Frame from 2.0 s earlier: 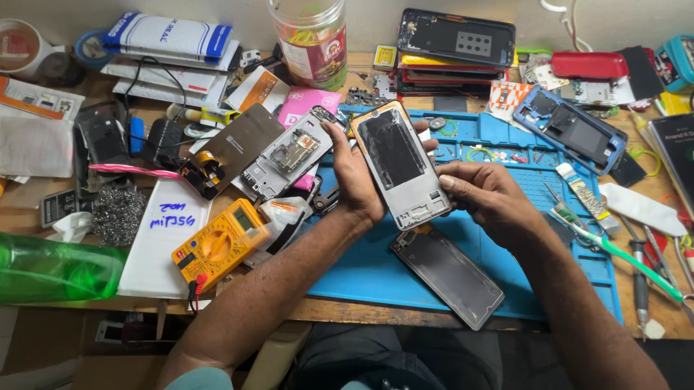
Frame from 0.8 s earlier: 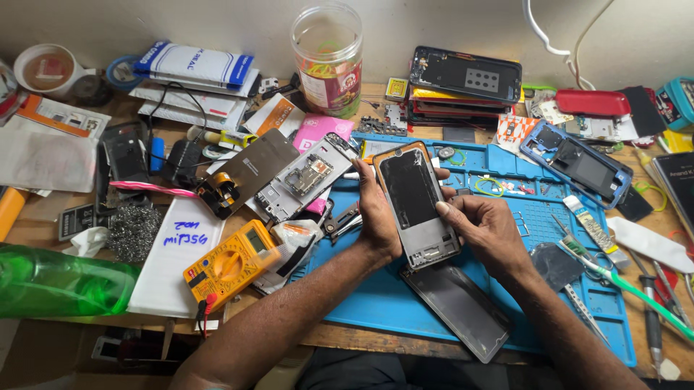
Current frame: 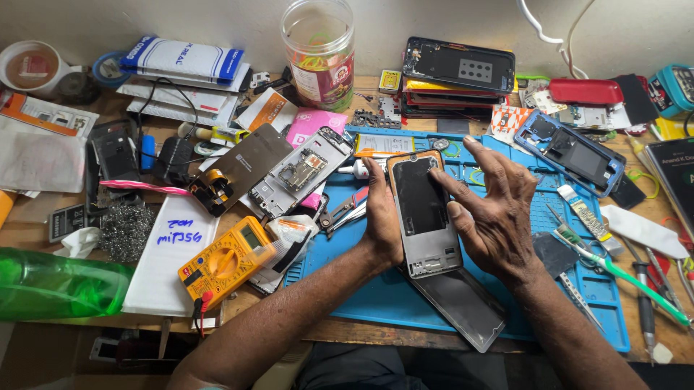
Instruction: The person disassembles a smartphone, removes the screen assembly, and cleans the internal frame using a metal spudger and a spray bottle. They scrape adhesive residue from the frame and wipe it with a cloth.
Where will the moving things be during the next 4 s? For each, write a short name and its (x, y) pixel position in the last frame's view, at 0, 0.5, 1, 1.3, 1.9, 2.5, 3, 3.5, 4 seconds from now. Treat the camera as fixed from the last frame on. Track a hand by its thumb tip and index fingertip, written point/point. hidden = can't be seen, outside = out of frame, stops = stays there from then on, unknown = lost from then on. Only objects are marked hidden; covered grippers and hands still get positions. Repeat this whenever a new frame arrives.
silver phone frame with black center and orange trim: (424, 213) (432, 228) (434, 234) (431, 232) (434, 235) stops
left hand: (361, 164)/(436, 165) (382, 168)/(454, 186) (391, 170)/(461, 195) (382, 166)/(458, 190) (396, 173)/(462, 201) (396, 174)/(461, 204) (399, 174)/(464, 207) (400, 174)/(465, 199) (398, 173)/(463, 198)
right hand: (447, 208)/(435, 174) (452, 196)/(454, 184) (452, 198)/(457, 187) (461, 190)/(461, 181) (455, 198)/(458, 189) (457, 198)/(458, 188) (455, 199)/(460, 190) (460, 195)/(461, 187) (463, 195)/(462, 186)

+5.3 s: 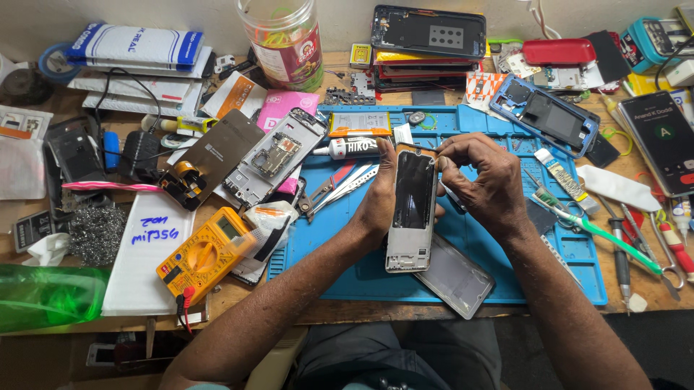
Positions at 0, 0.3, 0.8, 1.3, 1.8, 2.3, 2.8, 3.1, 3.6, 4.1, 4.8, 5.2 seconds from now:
silver phone frame with black center and orange trim: (412, 208) (412, 207) (412, 208) (411, 207) (411, 206) (411, 206) (414, 209) (407, 201) (407, 201) (404, 198) (382, 179) (350, 156)
left hand: (377, 145)/(439, 166) (377, 145)/(440, 165) (382, 147)/(435, 177) (382, 144)/(436, 171) (377, 140)/(439, 166) (379, 142)/(438, 169) (386, 145)/(441, 168) (371, 141)/(428, 159) (360, 137)/(429, 163) (353, 136)/(427, 158) (316, 125)/(398, 134) (276, 117)/(357, 111)
right hand: (441, 162)/(443, 160) (444, 159)/(441, 158) (434, 174)/(436, 163) (435, 168)/(443, 161) (446, 159)/(443, 157) (442, 164)/(441, 156) (437, 166)/(447, 157) (436, 171)/(440, 167) (515, 121)/(486, 131) (526, 114)/(540, 114) (555, 342)/(581, 316) (445, 324)/(473, 269)

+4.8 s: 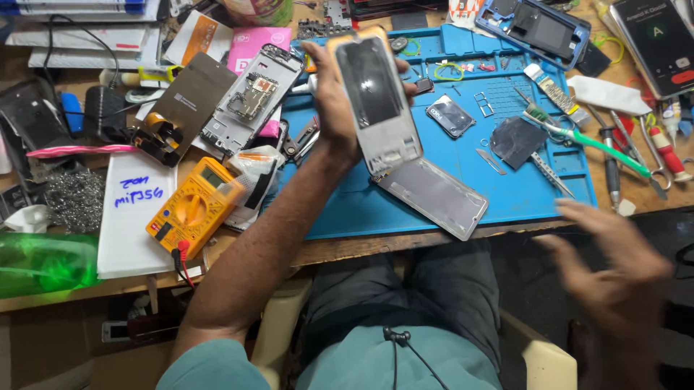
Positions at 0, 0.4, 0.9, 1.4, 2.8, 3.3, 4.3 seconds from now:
silver phone frame with black center and orange trim: (375, 102) (340, 81) (339, 77) (339, 74) (326, 66) (335, 70) (368, 92)
dark phone screen panel with orange flex connector: (430, 195) (430, 190) (427, 183) (416, 178) (433, 174) (411, 182) (395, 183)
left hand: (302, 49)/(387, 52) (259, 42)/(343, 29) (251, 40)/(336, 25) (255, 39)/(332, 25) (236, 31)/(319, 13) (251, 38)/(328, 24) (310, 47)/(374, 31)
right hand: (546, 239)/(570, 211) (446, 236)/(469, 180) (457, 213)/(457, 155) (391, 252)/(394, 187) (444, 168)/(432, 126) (410, 198)/(390, 183) (373, 174)/(377, 118)

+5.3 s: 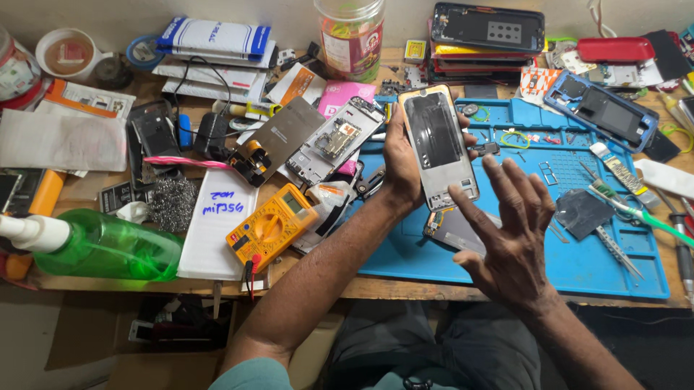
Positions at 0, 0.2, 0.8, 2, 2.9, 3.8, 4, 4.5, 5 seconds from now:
silver phone frame with black center and orange trim: (438, 147) (441, 151) (442, 151) (432, 143) (447, 168) (461, 176) stops
left hand: (395, 103)/(454, 98) (396, 105)/(455, 103) (398, 106)/(458, 100) (383, 105)/(448, 100) (413, 123)/(476, 114) (421, 125)/(487, 137) (424, 125)/(489, 143) (425, 124)/(492, 144) (430, 124)/(495, 149)
right hand: (449, 254)/(448, 189) (427, 255)/(433, 192) (419, 242)/(433, 195) (423, 257)/(426, 193) (421, 161)/(432, 99) (464, 119)/(464, 105) (465, 121)/(469, 111) (473, 108)/(471, 102) (474, 113)/(476, 110)

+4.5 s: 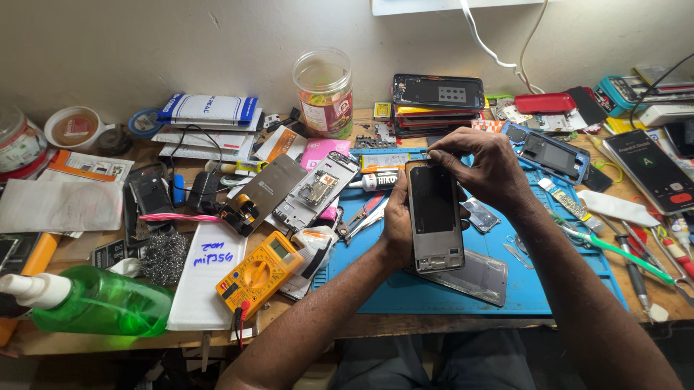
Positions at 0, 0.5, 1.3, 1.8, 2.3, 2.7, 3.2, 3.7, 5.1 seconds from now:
silver phone frame with black center and orange trim: (434, 216) (435, 216) (431, 216) (426, 212) (424, 213) (417, 206) (416, 206) (424, 216) (423, 215)
left hand: (397, 171)/(456, 185) (400, 171)/(459, 189) (394, 172)/(449, 176) (389, 173)/(442, 176) (383, 171)/(434, 172) (373, 170)/(427, 170) (371, 172)/(425, 172) (382, 180)/(432, 180) (381, 176)/(436, 183)
right hand: (434, 155)/(432, 151) (436, 159)/(438, 157) (453, 164)/(449, 151) (453, 201)/(466, 167) (451, 202)/(456, 177) (462, 244)/(456, 233) (457, 236)/(454, 234) (457, 224)/(454, 225) (453, 223)/(448, 217)

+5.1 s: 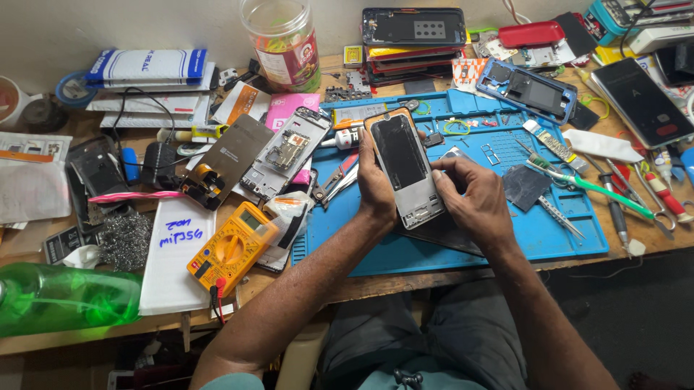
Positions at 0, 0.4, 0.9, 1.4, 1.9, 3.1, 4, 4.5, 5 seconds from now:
silver phone frame with black center and orange trim: (403, 168) (403, 169) (396, 163) (402, 169) (405, 172) (405, 171) (358, 139) (342, 133) (334, 134)
dark phone screen panel with orange flex connector: (447, 229) (447, 229) (447, 229) (447, 229) (447, 229) (447, 229) (445, 225) (549, 354) hidden
left hand: (357, 129)/(416, 132) (358, 132)/(416, 135) (347, 130)/(401, 124) (355, 134)/(413, 136) (358, 136)/(414, 136) (359, 135)/(415, 138) (303, 116)/(344, 95) (287, 110)/(316, 98) (291, 100)/(326, 101)
right hand: (435, 174)/(430, 168) (436, 171)/(433, 170) (440, 194)/(435, 173) (437, 179)/(435, 176) (436, 173)/(438, 168) (434, 176)/(439, 166) (453, 254)/(449, 193) (574, 353)/(544, 325) (458, 271)/(454, 272)

